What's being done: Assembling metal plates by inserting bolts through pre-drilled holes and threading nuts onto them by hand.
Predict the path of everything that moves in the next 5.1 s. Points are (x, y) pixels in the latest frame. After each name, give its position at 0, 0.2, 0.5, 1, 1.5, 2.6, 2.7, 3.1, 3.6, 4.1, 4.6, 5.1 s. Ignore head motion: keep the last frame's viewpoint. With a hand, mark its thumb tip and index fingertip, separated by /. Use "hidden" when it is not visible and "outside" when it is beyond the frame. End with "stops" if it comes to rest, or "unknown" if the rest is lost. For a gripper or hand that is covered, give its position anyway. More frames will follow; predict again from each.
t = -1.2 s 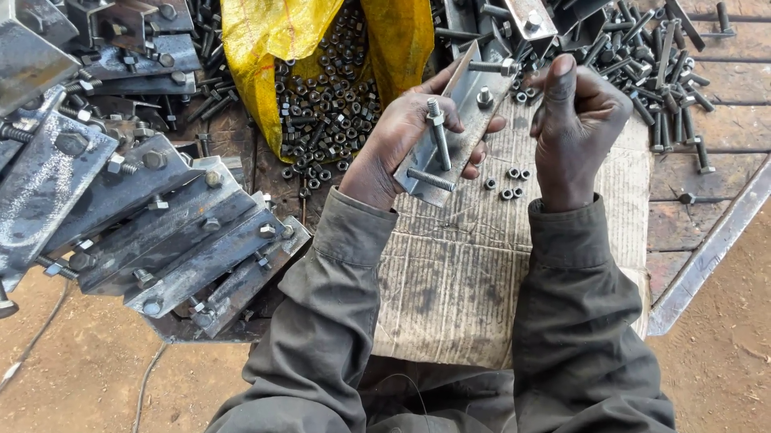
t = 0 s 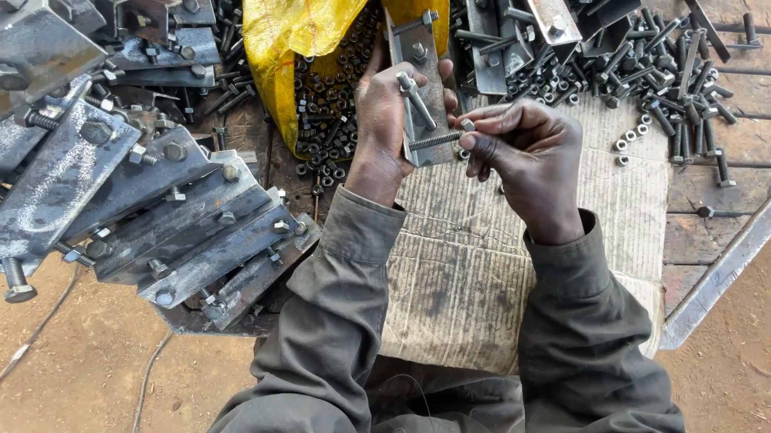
small steel hex nut: (467, 124) (463, 129) (461, 136) (460, 139) (462, 140) (461, 142) (464, 141) (459, 139) (457, 140) (456, 140) stops
left hand: (423, 80)/(419, 44) (422, 79)/(418, 44) (420, 77)/(409, 26) (423, 80)/(405, 24) (421, 79)/(396, 16) (422, 77)/(408, 21) (422, 75)/(399, 19) (416, 74)/(403, 20) (419, 76)/(401, 18) (420, 76)/(405, 19) (424, 75)/(394, 15) (420, 75)/(388, 14)
right hand: (462, 139)/(488, 138) (452, 146)/(482, 149) (448, 144)/(459, 124) (449, 145)/(449, 128) (451, 150)/(451, 136) (447, 151)/(453, 131) (447, 145)/(447, 137) (454, 145)/(451, 117) (464, 130)/(463, 107) (454, 139)/(471, 95) (448, 149)/(467, 94) (453, 147)/(464, 101)

